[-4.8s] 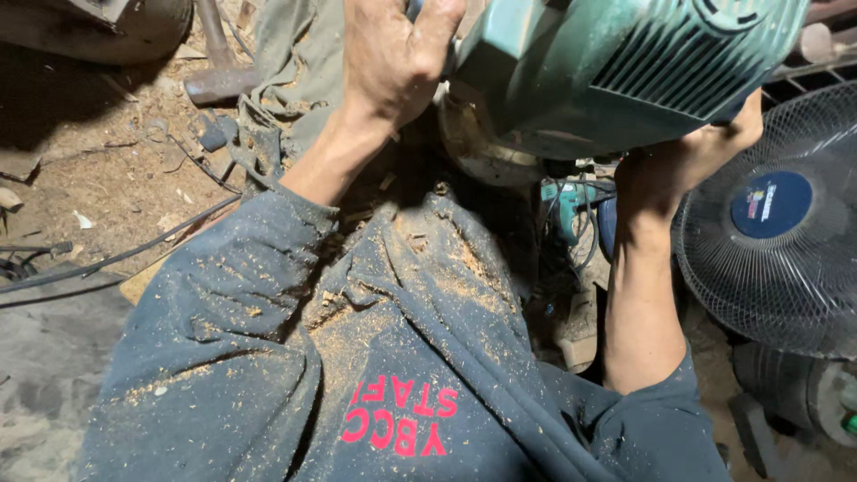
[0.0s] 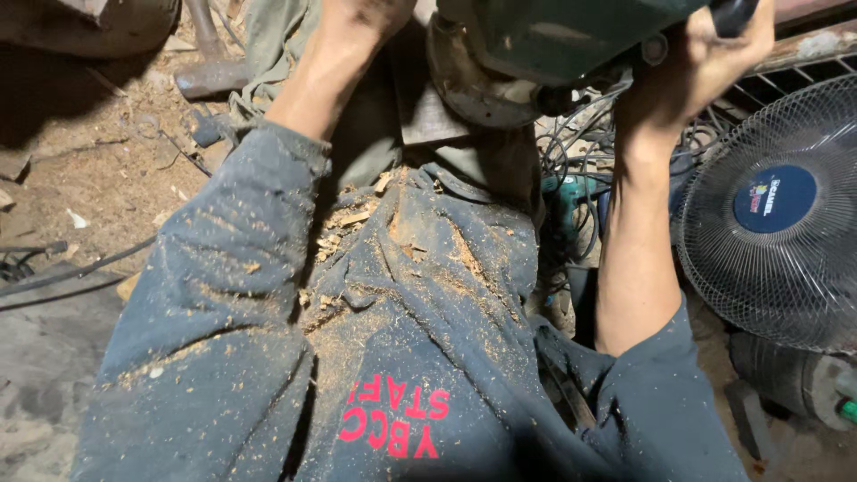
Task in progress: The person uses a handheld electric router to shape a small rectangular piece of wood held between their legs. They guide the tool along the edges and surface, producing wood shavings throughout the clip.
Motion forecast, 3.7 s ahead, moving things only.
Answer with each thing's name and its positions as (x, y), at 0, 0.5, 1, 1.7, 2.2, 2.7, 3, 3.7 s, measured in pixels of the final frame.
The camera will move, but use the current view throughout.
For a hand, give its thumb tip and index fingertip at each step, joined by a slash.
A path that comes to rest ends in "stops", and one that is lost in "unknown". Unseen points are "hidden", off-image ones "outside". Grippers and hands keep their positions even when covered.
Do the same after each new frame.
green electric router: (562, 40) (577, 37) (576, 12) (564, 0) (593, 21) (581, 28) (572, 48) (582, 44)
right hand: (698, 5)/(691, 18) (694, 38)/outside (699, 7)/(682, 35) (665, 10)/(673, 29) (704, 50)/(684, 55) (671, 31)/(688, 23) (665, 53)/(677, 59) (666, 65)/(675, 79)

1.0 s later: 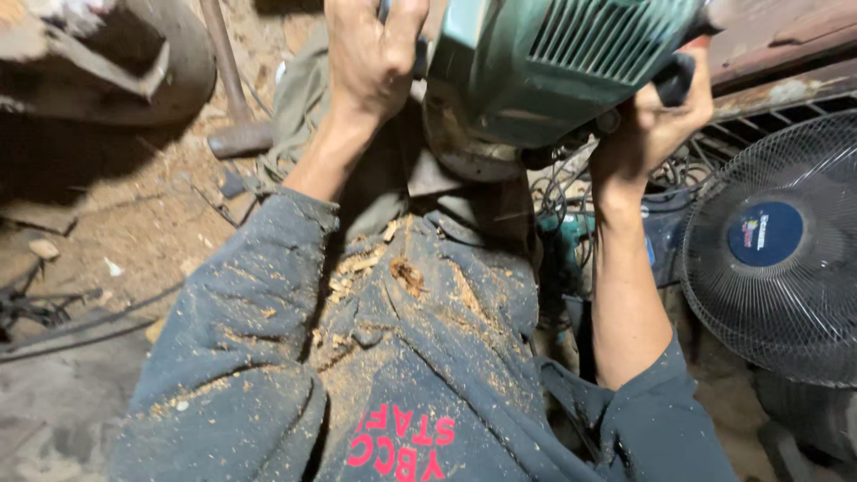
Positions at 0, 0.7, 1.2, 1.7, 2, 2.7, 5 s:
green electric router: (549, 74) (539, 64) (564, 81) (555, 86) (549, 103) (557, 99) (541, 95)
left hand: outside/(404, 5) outside/(413, 5) (423, 10)/(426, 25) (423, 24)/(425, 38) (430, 33)/(431, 52) (426, 36)/(432, 59) (405, 47)/(402, 54)
right hand: (656, 66)/(647, 87) (631, 67)/(641, 82) (665, 101)/(650, 105) (637, 85)/(651, 78) (635, 103)/(646, 108) (637, 113)/(646, 125) (644, 89)/(655, 100)

